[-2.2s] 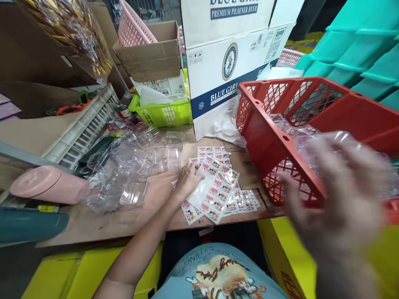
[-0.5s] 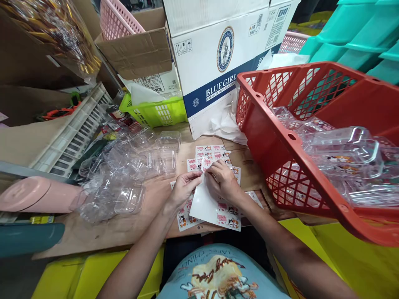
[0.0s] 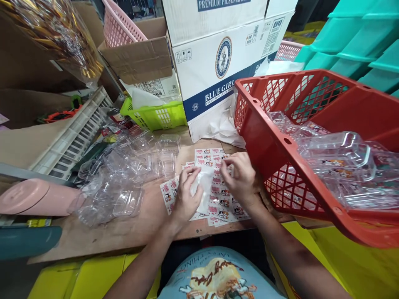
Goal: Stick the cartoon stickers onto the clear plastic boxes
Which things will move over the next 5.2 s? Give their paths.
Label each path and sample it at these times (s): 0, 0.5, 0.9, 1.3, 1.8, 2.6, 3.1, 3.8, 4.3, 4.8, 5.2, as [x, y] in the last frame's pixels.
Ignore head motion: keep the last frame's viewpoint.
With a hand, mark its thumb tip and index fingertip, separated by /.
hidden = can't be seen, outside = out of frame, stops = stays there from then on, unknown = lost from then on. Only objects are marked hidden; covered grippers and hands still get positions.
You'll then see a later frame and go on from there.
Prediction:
partly peeled cartoon sticker sheet: [211, 191] [204, 192] [204, 192] [204, 192] [204, 192] [204, 192] [204, 192] [204, 192] [204, 186] [198, 198] [196, 190]
clear plastic box: [165, 165] [165, 165] [165, 164] [179, 178] [192, 182] [192, 179] [191, 182] [198, 181] [326, 147] stops
small cartoon sticker: [221, 162] [225, 155] [158, 136] [187, 136] [197, 182] [194, 181] [194, 182] [196, 190] [350, 165] hidden hidden
left hand: [201, 185]/[202, 169] [183, 182]/[178, 164] [160, 176]/[161, 161] [178, 173]/[183, 171] [195, 185]/[192, 176] [194, 187]/[192, 176] [188, 183]/[191, 177] [185, 187]/[193, 187] [201, 170]/[196, 167] [192, 164]/[192, 164] [194, 166]/[196, 164]
right hand: [222, 164]/[221, 168] [228, 159]/[227, 156] [169, 176]/[166, 138] [192, 195]/[190, 145] [232, 206]/[209, 184] [217, 196]/[202, 183] [214, 194]/[200, 181] [204, 200]/[213, 166] [227, 172]/[225, 148] [198, 161]/[200, 164] [195, 165]/[195, 165]

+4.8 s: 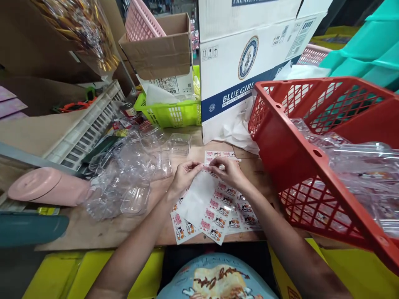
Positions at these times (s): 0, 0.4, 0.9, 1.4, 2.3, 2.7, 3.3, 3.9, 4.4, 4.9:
partly peeled cartoon sticker sheet: [208, 203] [207, 196] [204, 194] [201, 204] [201, 204] [201, 204] [201, 204] [201, 204] [201, 204] [191, 186]
clear plastic box: [180, 145] [180, 145] [180, 145] [180, 145] [203, 161] [189, 177] [198, 181] [196, 180] [196, 178] hidden
small cartoon sticker: [209, 169] [207, 164] [228, 152] [232, 160] [218, 120] [207, 152] [208, 185] [202, 181] [202, 180] hidden
left hand: [204, 167]/[203, 166] [206, 170]/[207, 167] [202, 172]/[204, 162] [206, 177]/[207, 160] [195, 163]/[199, 169] [177, 167]/[187, 165] [187, 174]/[196, 171] [187, 173]/[197, 171] [196, 179]/[197, 176] [226, 176]/[223, 158]
right hand: [209, 165]/[211, 168] [207, 169]/[206, 168] [228, 153]/[225, 157] [240, 158]/[237, 162] [200, 173]/[218, 131] [219, 188]/[214, 159] [231, 205]/[213, 189] [223, 199]/[210, 188] [209, 208]/[211, 183] unknown

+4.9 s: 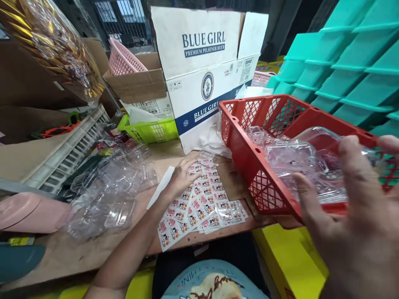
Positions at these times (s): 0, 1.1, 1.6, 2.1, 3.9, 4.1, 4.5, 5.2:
partly peeled cartoon sticker sheet: [173, 193] [191, 196] [196, 200] [195, 203] [193, 209] stops
clear plastic box: [145, 177] [145, 177] [145, 177] [145, 177] [201, 171] [202, 195] [187, 184] [186, 187]
small cartoon sticker: hidden [188, 169] [185, 174] [191, 174] [225, 139] [202, 143] [205, 145] [186, 184]
left hand: [201, 178]/[199, 164] [180, 177]/[182, 176] [183, 184]/[184, 178] [182, 188]/[186, 180] [184, 161]/[197, 167] unknown

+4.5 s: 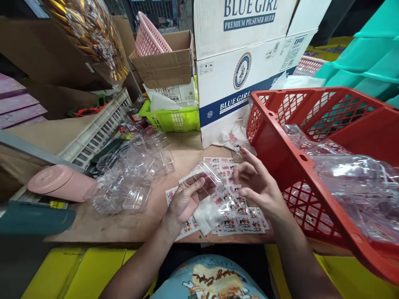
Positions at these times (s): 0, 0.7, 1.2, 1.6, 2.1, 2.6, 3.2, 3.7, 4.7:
partly peeled cartoon sticker sheet: [209, 208] [209, 208] [209, 208] [209, 208] [209, 208] [206, 203] [213, 199] [211, 193] [206, 169]
clear plastic box: [204, 180] [202, 182] [201, 182] [200, 183] [197, 180] [382, 181] [342, 173] stops
small cartoon sticker: [234, 142] [205, 182] [204, 180] [204, 182] [201, 179] hidden hidden hidden hidden
small cartoon sticker: hidden hidden hidden hidden hidden hidden [210, 175] [210, 172] [226, 161]
left hand: [204, 181]/[205, 178] [208, 188]/[206, 180] [207, 188]/[206, 176] [203, 186]/[204, 179] [199, 181]/[198, 181] [206, 181]/[200, 167] [199, 184]/[203, 179] [204, 184]/[207, 182] [186, 179]/[185, 161]
right hand: [240, 194]/[243, 152] [234, 206]/[216, 187] [229, 201]/[213, 185] [226, 200]/[213, 183] [207, 206]/[211, 180] [346, 219]/outside [217, 172]/[217, 170] [205, 182]/[204, 183] [226, 165]/[224, 161]

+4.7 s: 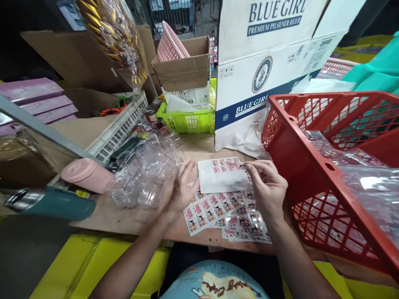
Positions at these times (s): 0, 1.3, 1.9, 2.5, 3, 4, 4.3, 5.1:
partly peeled cartoon sticker sheet: [223, 175] [223, 175] [223, 175] [223, 175] [223, 175] [222, 170] [222, 171] [226, 188]
clear plastic box: [176, 162] [197, 197] [209, 197] [210, 195] [212, 194] outside outside outside
small cartoon sticker: [241, 165] [229, 141] [218, 185] [217, 192] [215, 194] hidden hidden hidden
left hand: [199, 181]/[199, 163] [200, 191]/[208, 193] [214, 200]/[215, 189] [217, 199]/[216, 190] [211, 194]/[212, 192] [222, 181]/[221, 166] [221, 181]/[220, 169] [219, 173]/[218, 168]
right hand: [242, 169]/[240, 165] [212, 191]/[225, 149] [258, 223]/[231, 189] [250, 211]/[225, 194] [242, 213]/[223, 194] [288, 225]/[322, 189] [238, 185]/[233, 174] [226, 170]/[221, 164]

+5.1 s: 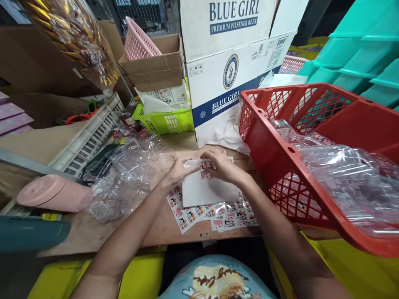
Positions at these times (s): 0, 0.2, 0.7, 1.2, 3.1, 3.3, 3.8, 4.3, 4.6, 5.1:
clear plastic box: [167, 163] [167, 163] [167, 163] [167, 163] [167, 163] [167, 163] [167, 163] [166, 166] [190, 159] [192, 178]
small cartoon sticker: [208, 166] [203, 166] [215, 164] [210, 169] hidden hidden [214, 186] [221, 167] [229, 143] [214, 165]
left hand: [202, 169]/[202, 165] [200, 170]/[203, 172] [196, 179]/[199, 177] [189, 166]/[210, 170] [210, 193]/[207, 175] [207, 190]/[204, 174] [203, 179]/[206, 182] [186, 171]/[181, 163] [199, 173]/[202, 168] [197, 179]/[201, 171]
right hand: [209, 165]/[204, 160] [203, 169]/[203, 171] [222, 159]/[218, 166] [206, 189]/[212, 166] [200, 184]/[202, 162] [213, 169]/[219, 150] [225, 186]/[212, 158] [228, 170]/[225, 168] [210, 176]/[228, 151] [223, 195]/[220, 162]

